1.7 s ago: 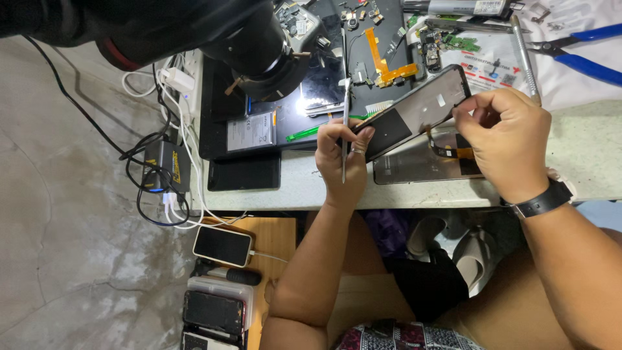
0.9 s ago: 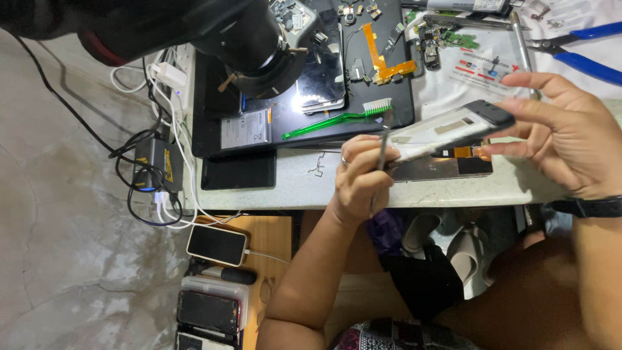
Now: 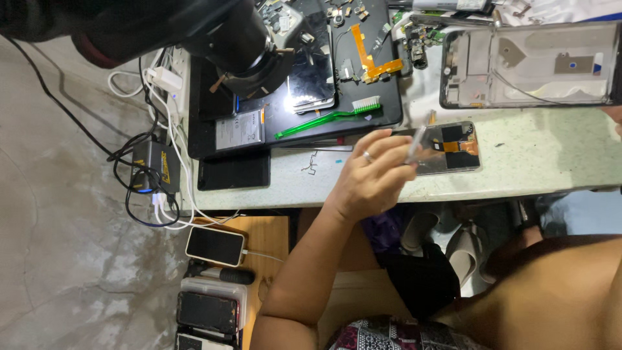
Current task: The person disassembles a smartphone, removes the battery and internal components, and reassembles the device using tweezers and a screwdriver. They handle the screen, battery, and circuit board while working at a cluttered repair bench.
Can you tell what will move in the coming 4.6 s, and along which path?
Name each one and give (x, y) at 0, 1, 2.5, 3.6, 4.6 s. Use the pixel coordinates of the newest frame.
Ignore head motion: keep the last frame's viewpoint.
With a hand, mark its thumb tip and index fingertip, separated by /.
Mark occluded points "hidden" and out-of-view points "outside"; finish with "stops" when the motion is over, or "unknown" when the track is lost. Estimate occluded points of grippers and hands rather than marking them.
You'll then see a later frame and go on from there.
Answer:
phone housing frame: (539, 66) (518, 79) hidden (398, 167) (398, 167)
phone display panel with flex cable: (428, 149) (412, 161) (379, 159) (436, 130) (367, 176)
thin metal pry tool: (414, 148) (403, 166) (322, 174) (337, 154) (340, 177)
left hand: (413, 163)/(410, 172) (415, 198)/(400, 189) (328, 175)/(328, 182) (366, 133)/(346, 127) (366, 173)/(345, 172)
right hand: (578, 89)/(584, 65) (521, 99)/(527, 70) unknown

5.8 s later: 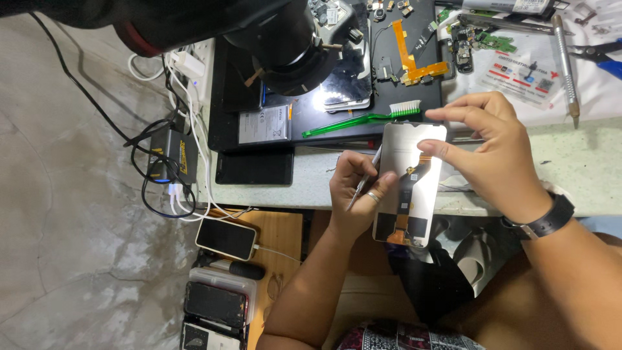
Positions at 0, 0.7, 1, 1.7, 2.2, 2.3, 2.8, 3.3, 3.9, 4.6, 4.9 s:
phone display panel with flex cable: (410, 184) (410, 188) (410, 189) (413, 193) (418, 201) stops
thin metal pry tool: (365, 179) (367, 179) (369, 179) (372, 182) (375, 187) (375, 186) (375, 183) (376, 182) (379, 186) stops
left hand: (391, 176)/(370, 174) (393, 177)/(371, 176) (394, 178)/(374, 177) (398, 184)/(379, 179) (399, 193)/(381, 184) (398, 192)/(380, 183) (398, 191)/(380, 182) (399, 188)/(380, 182) (402, 192)/(384, 186) stops
right hand: (423, 150)/(431, 119) (424, 153)/(426, 126) (425, 155)/(424, 128) (444, 145)/(442, 130) (451, 147)/(444, 147) (454, 146)/(443, 146) (461, 146)/(451, 146) (463, 147)/(455, 145) (465, 152)/(455, 150) (454, 156)/(448, 156) (455, 153)/(447, 153)

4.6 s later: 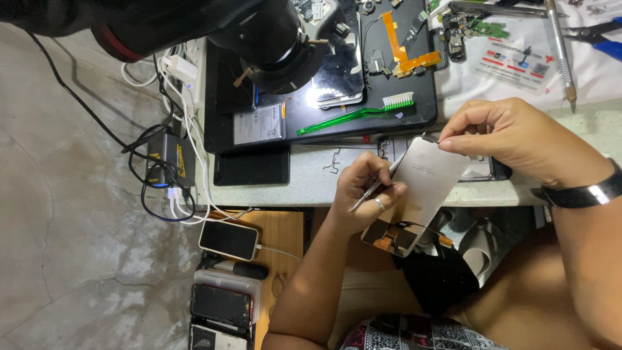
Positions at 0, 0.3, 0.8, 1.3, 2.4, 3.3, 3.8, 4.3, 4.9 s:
phone display panel with flex cable: (416, 195) (417, 195) (416, 192) (416, 189) (394, 166) (408, 178) (440, 206) (446, 207) (449, 203)
thin metal pry tool: (378, 182) (379, 182) (380, 179) (380, 178) (352, 172) (364, 155) (351, 156) (363, 146) (370, 146)
left hand: (398, 189)/(382, 182) (399, 188)/(383, 184) (400, 184)/(384, 181) (400, 183)/(383, 180) (375, 164)/(356, 167) (390, 170)/(368, 164) (345, 165)/(363, 146) (386, 146)/(381, 136) (394, 148)/(382, 142)
right hand: (449, 146)/(444, 146) (450, 143)/(443, 144) (448, 140)/(442, 139) (450, 137)/(445, 136) (460, 159)/(460, 142) (411, 202)/(421, 155) (443, 229)/(446, 178) (444, 211)/(450, 177) (447, 209)/(456, 175)

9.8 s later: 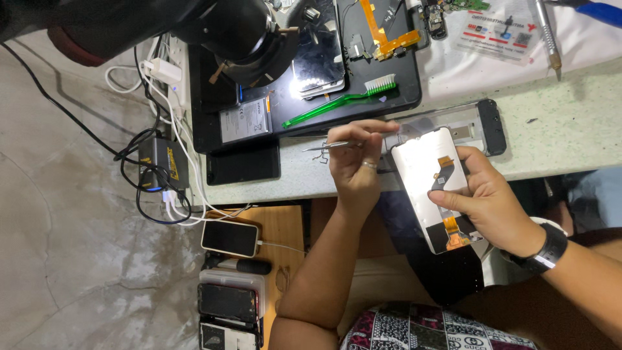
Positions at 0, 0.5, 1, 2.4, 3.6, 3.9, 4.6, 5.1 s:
phone display panel with flex cable: (435, 190) (432, 185) (428, 187) (515, 110) (283, 89) (302, 52) (316, 41) (316, 41)
thin metal pry tool: (348, 144) (401, 145) (387, 131) (346, 151) (237, 137) (264, 102) (238, 98) (302, 158)
left hand: (378, 138)/(367, 136) (399, 146)/(400, 129) (399, 139)/(390, 135) (372, 140)/(367, 139) (265, 138)/(273, 142) (278, 89)/(290, 94) (258, 87)/(269, 106) (278, 152)/(327, 155)
right hand: (436, 195)/(437, 159) (429, 197)/(434, 157) (424, 197)/(426, 155) (501, 118)/(518, 84) (516, 41)/(500, 95) (561, 51)/(552, 91) (518, 73)/(523, 86) (478, 169)/(470, 114)

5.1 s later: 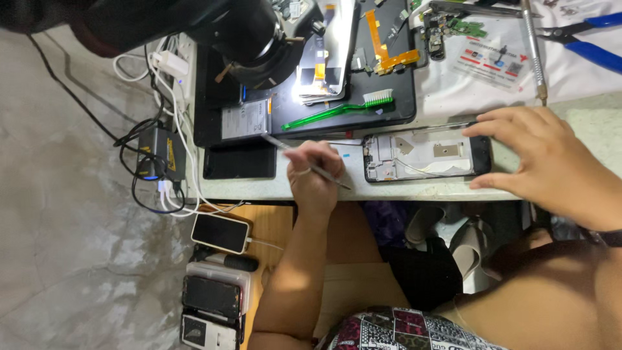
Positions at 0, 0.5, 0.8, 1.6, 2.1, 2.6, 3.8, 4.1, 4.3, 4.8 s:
phone housing frame: (427, 156) (430, 153) (427, 153) (420, 155) (418, 150) (416, 153) (411, 143) stops
thin metal pry tool: (306, 160) (358, 174) (422, 187) (420, 175) (412, 161) (412, 163) (409, 158) stops
left hand: (284, 153)/(330, 160) (385, 172)/(389, 160) (431, 188)/(436, 180) (443, 181)/(434, 162) (443, 174)/(425, 152) (443, 174)/(423, 154) (440, 163)/(418, 150) stops
right hand: (475, 186)/(472, 133) (481, 183)/(482, 125) (478, 185)/(485, 120) (472, 189)/(487, 118) (460, 180)/(498, 117) (462, 160)/(507, 122) (457, 143)/(498, 120) stops

